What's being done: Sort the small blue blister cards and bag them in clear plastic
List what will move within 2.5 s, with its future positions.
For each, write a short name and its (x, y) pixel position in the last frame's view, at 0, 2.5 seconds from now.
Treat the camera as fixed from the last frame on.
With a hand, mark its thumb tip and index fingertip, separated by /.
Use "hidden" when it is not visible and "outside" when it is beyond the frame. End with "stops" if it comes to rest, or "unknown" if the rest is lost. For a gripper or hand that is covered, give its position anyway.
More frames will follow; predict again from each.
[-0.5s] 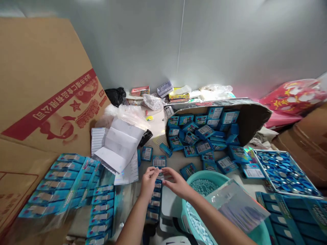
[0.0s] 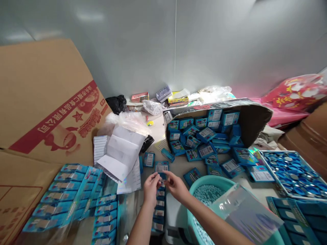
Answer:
left hand: (160, 174)/(159, 173) (154, 239)/(145, 214)
right hand: (165, 182)/(162, 174) (163, 187)/(164, 181)

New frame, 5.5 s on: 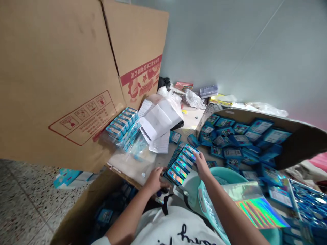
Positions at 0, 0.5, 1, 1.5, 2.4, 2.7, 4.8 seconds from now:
clear plastic bag: (134, 165) (134, 160) (142, 149) (167, 196) (145, 203) (139, 195) (121, 212)
left hand: (168, 180)/(164, 168) (142, 162)/(144, 160) (137, 148)/(140, 148) (163, 180)/(167, 170) (130, 197)/(140, 190) (124, 181)/(133, 181) (109, 187)/(112, 181)
right hand: (195, 152)/(194, 151) (212, 176)/(212, 174) (214, 172)/(213, 166) (170, 186)/(167, 176) (162, 219)/(162, 206) (159, 206)/(163, 199) (149, 206)/(153, 199)

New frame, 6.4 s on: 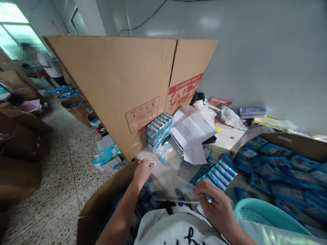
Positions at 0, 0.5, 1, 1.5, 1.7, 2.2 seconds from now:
clear plastic bag: (171, 184) (173, 176) (172, 173) (173, 170) (172, 173) (176, 172)
left hand: (154, 165)/(155, 164) (159, 154)/(161, 155) (161, 152)/(161, 146) (171, 152)/(168, 158) (174, 155)/(173, 159) (175, 154)/(174, 160)
right hand: (198, 190)/(195, 197) (198, 187)/(194, 193) (196, 185)/(191, 189) (188, 181)/(184, 171) (182, 176)/(177, 171) (180, 165)/(178, 167)

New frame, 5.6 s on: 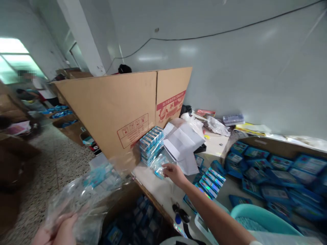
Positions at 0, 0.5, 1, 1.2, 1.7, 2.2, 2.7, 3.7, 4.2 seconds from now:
clear plastic bag: hidden hidden outside (123, 215) (219, 170) (298, 219) outside outside outside
right hand: (164, 170)/(161, 168) (157, 180)/(155, 180) (145, 176)/(145, 178) (145, 208)/(142, 177) (262, 181)/(252, 171) outside/(324, 217) unknown

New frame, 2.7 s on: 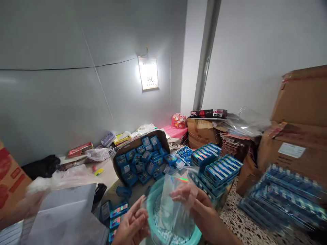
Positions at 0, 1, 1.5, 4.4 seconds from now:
clear plastic bag: (175, 204) (185, 209) (189, 219) (177, 206)
left hand: (139, 209)/(142, 196) (152, 200)/(143, 193) (179, 214)/(177, 211) outside
right hand: (189, 192)/(180, 190) (198, 193)/(202, 202) (197, 203)/(191, 218) (165, 189)/(173, 194)

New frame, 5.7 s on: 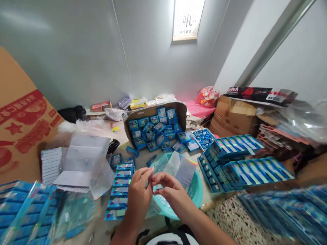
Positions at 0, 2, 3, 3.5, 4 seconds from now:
clear plastic bag: (161, 180) (166, 162) (176, 183) (152, 181) (134, 234)
left hand: (151, 175)/(154, 168) (167, 185)/(171, 176) (171, 210)/(173, 203) (164, 222)/(163, 223) outside
right hand: (157, 193)/(158, 185) (156, 188)/(151, 179) (169, 191)/(157, 193) (157, 187)/(147, 177) outside

